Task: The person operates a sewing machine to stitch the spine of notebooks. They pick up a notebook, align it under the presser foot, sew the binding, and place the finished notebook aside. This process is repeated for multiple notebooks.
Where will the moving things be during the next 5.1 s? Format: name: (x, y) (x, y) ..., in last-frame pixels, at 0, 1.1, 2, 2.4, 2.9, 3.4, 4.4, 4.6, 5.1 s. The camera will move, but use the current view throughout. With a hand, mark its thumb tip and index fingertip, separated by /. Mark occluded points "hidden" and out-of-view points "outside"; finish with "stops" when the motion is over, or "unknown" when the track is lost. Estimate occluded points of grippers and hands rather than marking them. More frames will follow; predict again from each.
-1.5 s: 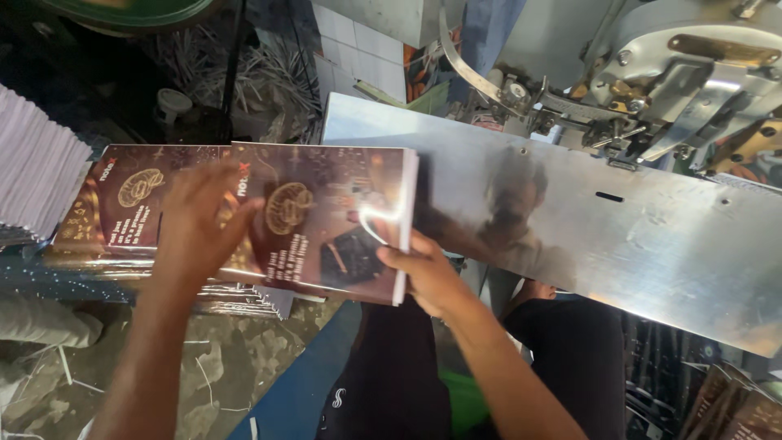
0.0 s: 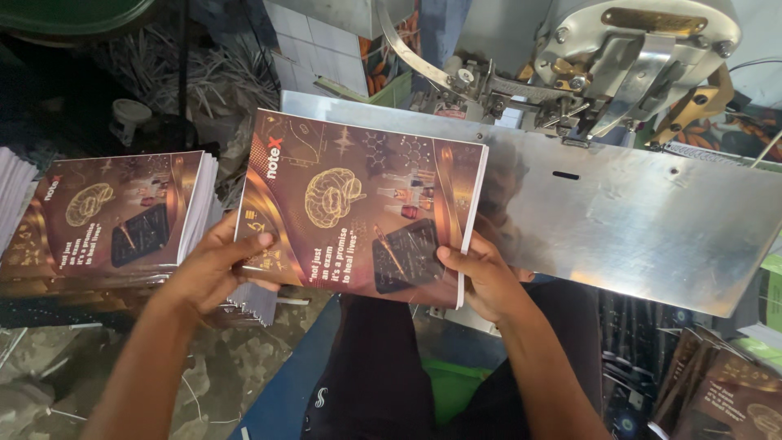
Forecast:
maroon noteX notebook with brain cover: (360, 208) (276, 197) (319, 159) (349, 160) (356, 169) (360, 170) (383, 180) (399, 184) (443, 196)
left hand: (263, 238)/(272, 217) (175, 233)/(180, 215) (180, 82)/(213, 81) (245, 72)/(269, 83) (273, 77)/(277, 94) (283, 101)/(282, 98) (312, 115)/(313, 90) (324, 118)/(326, 95) (366, 126)/(367, 103)
right hand: (444, 253)/(435, 225) (389, 274)/(381, 256) (407, 149)/(399, 140) (435, 138)/(426, 138) (433, 138)/(429, 140) (440, 136)/(438, 145) (474, 143)/(484, 174) (492, 147)/(503, 175) (543, 156)/(555, 176)

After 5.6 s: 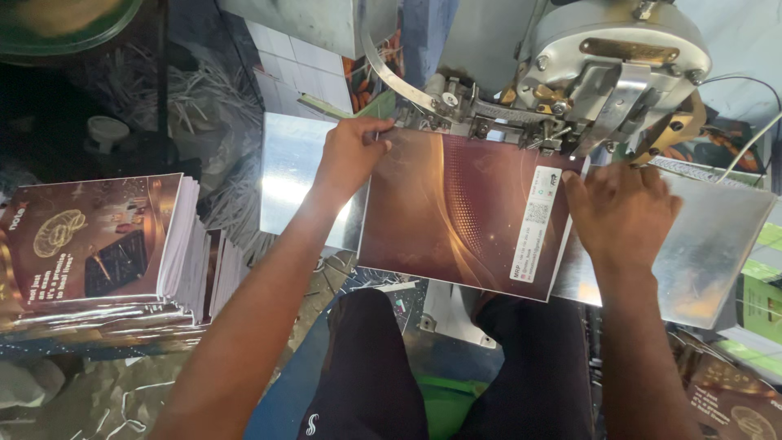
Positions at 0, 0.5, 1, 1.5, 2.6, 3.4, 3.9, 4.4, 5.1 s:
maroon noteX notebook with brain cover: (468, 213) (474, 215) (474, 216) (477, 217) (535, 227) (579, 236) (607, 240) (616, 239) (628, 243)
left hand: (388, 147)/(390, 122) (394, 148)/(396, 122) (395, 149)/(396, 122) (394, 155)/(386, 135) (443, 176)/(458, 151) (479, 188)/(498, 158) (506, 195)/(524, 164) (518, 192)/(537, 166) (526, 199)/(548, 169)
right hand: (569, 180)/(596, 179) (579, 184)/(592, 162) (580, 187)/(591, 165) (584, 191)/(595, 170) (652, 194)/(663, 169) (600, 196)/(613, 161) (582, 185)/(586, 167) (594, 185)/(598, 163) (609, 191)/(609, 165)

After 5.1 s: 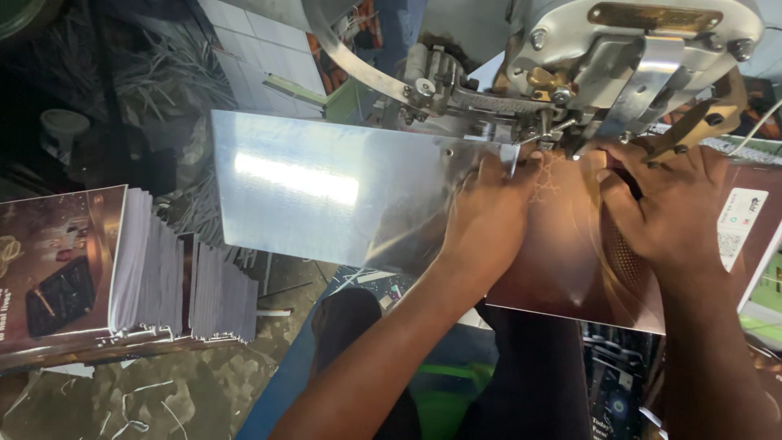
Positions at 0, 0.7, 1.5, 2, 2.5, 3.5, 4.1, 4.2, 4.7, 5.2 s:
maroon noteX notebook with brain cover: (629, 241) (629, 251) outside outside outside (772, 240) outside outside outside outside
left hand: (514, 194)/(538, 158) (518, 218)/(540, 175) outside outside (688, 238)/(694, 243) (677, 216)/(679, 233) (711, 261)/(693, 271) (709, 265)/(685, 275) (718, 253)/(683, 270) (712, 258)/(687, 271)
right hand: (607, 181)/(607, 152) (642, 230)/(653, 156) outside outside (700, 305)/(711, 245) (752, 348)/(748, 318) (762, 342)/(777, 314) (758, 337)/(777, 315) outside outside

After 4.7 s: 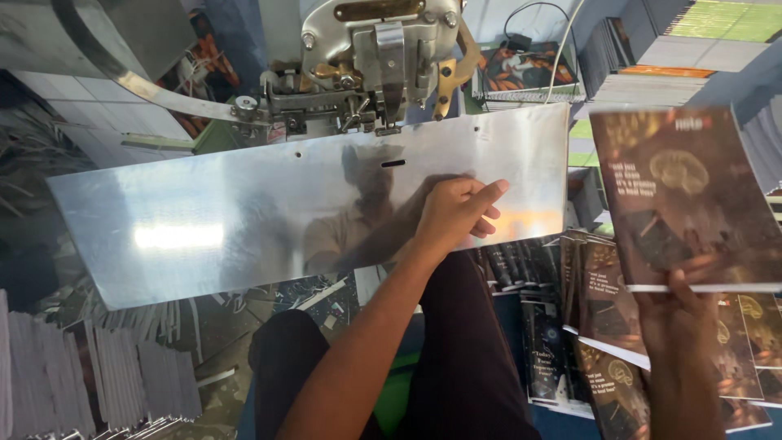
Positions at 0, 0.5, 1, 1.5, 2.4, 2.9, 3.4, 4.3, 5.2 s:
maroon noteX notebook with brain cover: (684, 198) (664, 296) (630, 295) (648, 295) (590, 319) stops
left hand: (501, 185)/(495, 207) (502, 190)/(497, 207) (501, 192)/(497, 207) (501, 194)/(498, 206) (288, 214)/(280, 200) (245, 230)/(221, 197) (207, 233)/(203, 209) outside outside
right hand: (671, 275)/(690, 254) (662, 319)/(668, 313) (633, 325)/(629, 330) (684, 277)/(670, 271) (543, 189)/(549, 169) (338, 202)/(326, 177) (210, 195)/(178, 164) (183, 194)/(169, 163) (182, 195)/(171, 164)

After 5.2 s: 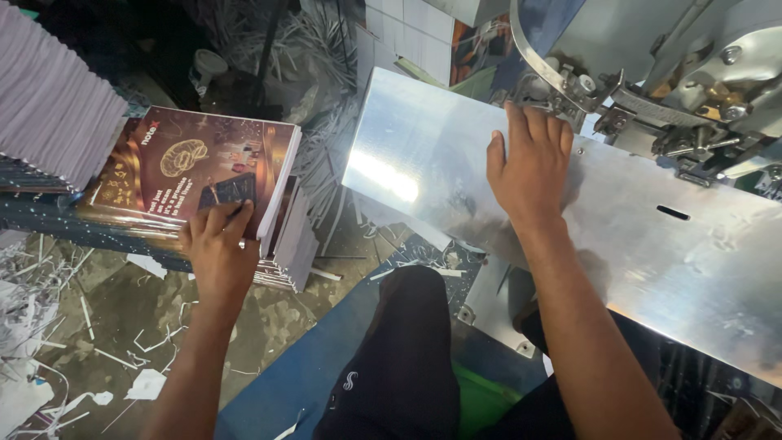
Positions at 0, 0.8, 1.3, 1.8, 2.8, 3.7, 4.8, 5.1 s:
maroon noteX notebook with brain cover: (195, 171) (228, 201) (250, 224) (335, 223) (414, 219) (386, 194) (362, 115) (410, 118)
left hand: (250, 235)/(249, 203) (273, 266)/(274, 238) (298, 308)/(304, 264) (279, 180)/(270, 132) (334, 151)/(327, 126) (297, 223)/(297, 205) (202, 60)/(249, 84) (277, 32)/(313, 42)
right hand: (494, 136)/(510, 105) (325, 233)/(322, 230) (313, 257)/(310, 252) (406, 263)/(402, 233) (487, 271)/(478, 249) (513, 244)/(518, 200) (473, 221)/(466, 198) (511, 168)/(499, 153)

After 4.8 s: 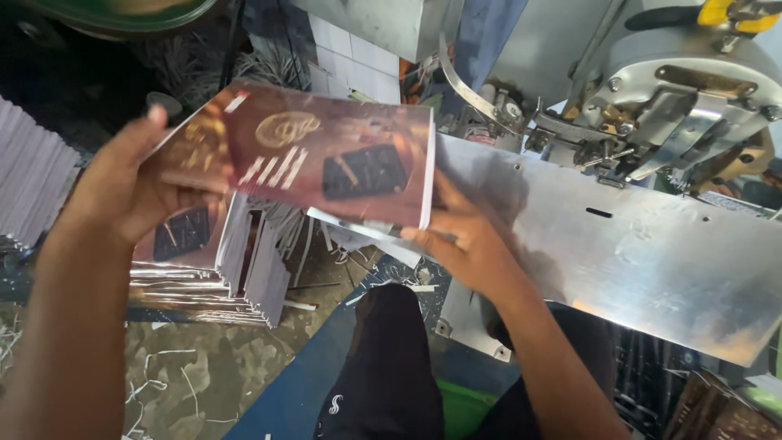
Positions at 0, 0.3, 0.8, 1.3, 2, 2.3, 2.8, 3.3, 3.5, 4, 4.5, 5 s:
maroon noteX notebook with brain cover: (305, 153) (351, 152) (386, 175) (398, 186) (392, 186) (393, 187) (396, 191) (424, 199) (438, 202) (480, 215) (505, 220) (522, 227)
left hand: (153, 115)/(200, 132) (223, 87)/(259, 93) (311, 114)/(314, 111) (332, 124)/(328, 117) (330, 131)/(321, 94) (334, 129)/(334, 97) (335, 132)/(344, 104) (363, 136)/(373, 111) (373, 140)/(385, 115) (407, 144)/(422, 123) (429, 152)/(443, 131) (451, 158)/(465, 131)
right hand: (412, 239)/(405, 218) (442, 190)/(433, 178) (469, 163)/(461, 160) (481, 174)/(502, 192) (477, 178)/(488, 143) (479, 178)/(490, 143) (483, 179)/(496, 140) (511, 206)/(519, 172) (528, 209)/(536, 177) (575, 219)/(588, 189) (603, 222)/(638, 196) (634, 213)/(648, 188)

